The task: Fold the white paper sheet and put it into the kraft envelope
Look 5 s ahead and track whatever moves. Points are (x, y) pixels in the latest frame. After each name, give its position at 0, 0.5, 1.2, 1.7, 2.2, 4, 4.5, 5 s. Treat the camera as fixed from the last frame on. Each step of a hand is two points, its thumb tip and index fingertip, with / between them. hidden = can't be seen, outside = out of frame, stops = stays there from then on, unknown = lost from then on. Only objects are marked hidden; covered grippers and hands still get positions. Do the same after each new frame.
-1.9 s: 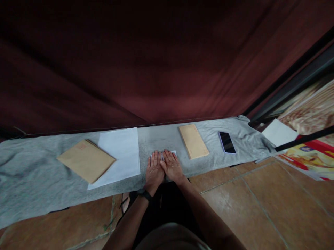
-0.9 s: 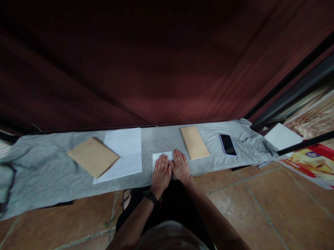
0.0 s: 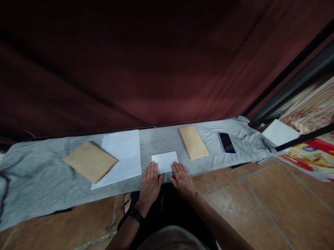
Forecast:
left hand: (160, 177)/(157, 165) (162, 167)/(161, 156) (162, 168)/(158, 157) (162, 167)/(157, 158) (159, 170)/(153, 160) (165, 180)/(163, 168) (155, 161)/(152, 156) (154, 165)/(157, 166)
right hand: (172, 179)/(172, 166) (165, 167)/(165, 157) (171, 166)/(173, 155) (168, 165)/(169, 154) (170, 163)/(173, 153) (176, 176)/(175, 165) (176, 176)/(176, 165) (182, 158)/(180, 156)

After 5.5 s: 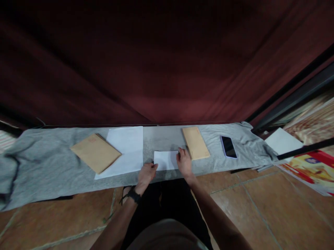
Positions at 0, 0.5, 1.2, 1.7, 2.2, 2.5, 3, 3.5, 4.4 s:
left hand: (158, 165)/(156, 172) (158, 164)/(157, 172) (169, 163)/(165, 154) (165, 170)/(166, 160) (163, 164)/(165, 156) (167, 163)/(164, 153) (167, 169)/(165, 157) (165, 165)/(167, 155) (162, 166)/(159, 155)
right hand: (178, 155)/(177, 149) (165, 165)/(165, 155) (168, 165)/(167, 155) (171, 163)/(173, 154) (170, 160)/(170, 152) (169, 162)/(169, 152) (174, 161)/(176, 152) (169, 162)/(170, 153) (174, 162)/(176, 153)

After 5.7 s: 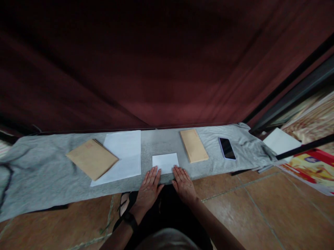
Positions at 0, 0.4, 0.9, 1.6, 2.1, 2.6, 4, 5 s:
left hand: (162, 184)/(161, 171) (163, 171)/(163, 162) (165, 167)/(162, 157) (163, 168)/(162, 157) (164, 167)/(158, 156) (167, 171)/(157, 158) (156, 167)/(151, 159) (154, 164)/(155, 168)
right hand: (173, 181)/(173, 170) (173, 168)/(172, 160) (169, 165)/(170, 155) (166, 165)/(167, 156) (170, 164)/(173, 154) (170, 168)/(174, 156) (177, 167)/(176, 158) (178, 158)/(177, 152)

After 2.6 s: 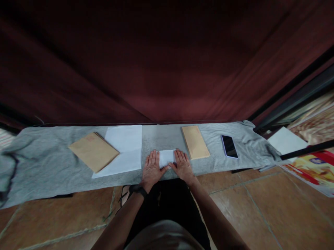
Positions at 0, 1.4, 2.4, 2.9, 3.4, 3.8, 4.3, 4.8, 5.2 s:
left hand: (167, 166)/(158, 153) (156, 162)/(152, 154) (155, 159)/(156, 163) (154, 158)/(154, 161) (155, 159)/(153, 159) (169, 161)/(163, 152) (168, 165)/(164, 154) (167, 168)/(163, 155) (163, 169)/(158, 156)
right hand: (170, 164)/(175, 151) (178, 163)/(177, 154) (178, 154)/(177, 148) (172, 157)/(171, 149) (166, 161)/(168, 151) (168, 161)/(168, 151) (172, 160)/(173, 151) (175, 161)/(176, 151) (177, 164)/(179, 154)

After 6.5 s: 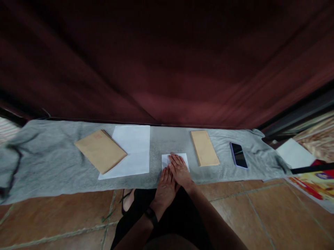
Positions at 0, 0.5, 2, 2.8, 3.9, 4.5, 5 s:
left hand: (178, 184)/(177, 170) (177, 170)/(172, 157) (168, 164)/(166, 157) (169, 167)/(167, 168) (165, 163)/(162, 166) stops
right hand: (170, 165)/(168, 157) (179, 164)/(181, 154) (180, 175)/(181, 165) (193, 157)/(191, 154) (177, 167)/(178, 157) stops

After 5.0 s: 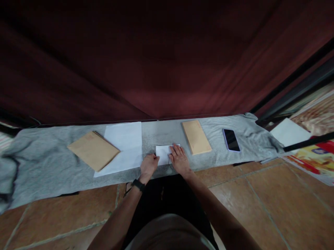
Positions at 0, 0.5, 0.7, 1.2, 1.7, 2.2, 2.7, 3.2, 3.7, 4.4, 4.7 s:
left hand: (158, 157)/(157, 161) (159, 157)/(158, 161) (158, 158)/(156, 160) (171, 159)/(166, 149) (167, 156)/(163, 147) (171, 159)/(164, 148) (172, 160)/(164, 148) (169, 160)/(163, 149) (170, 173)/(169, 160) (169, 178)/(166, 164) (170, 162)/(166, 151)
right hand: (170, 156)/(170, 147) (170, 155)/(171, 147) (169, 156)/(170, 146) (170, 156)/(170, 146) (171, 155)/(172, 146) (173, 155)/(175, 146) (177, 158)/(178, 148) (176, 163)/(177, 153) (177, 164)/(178, 153) (176, 172)/(173, 162) (180, 171)/(177, 161)

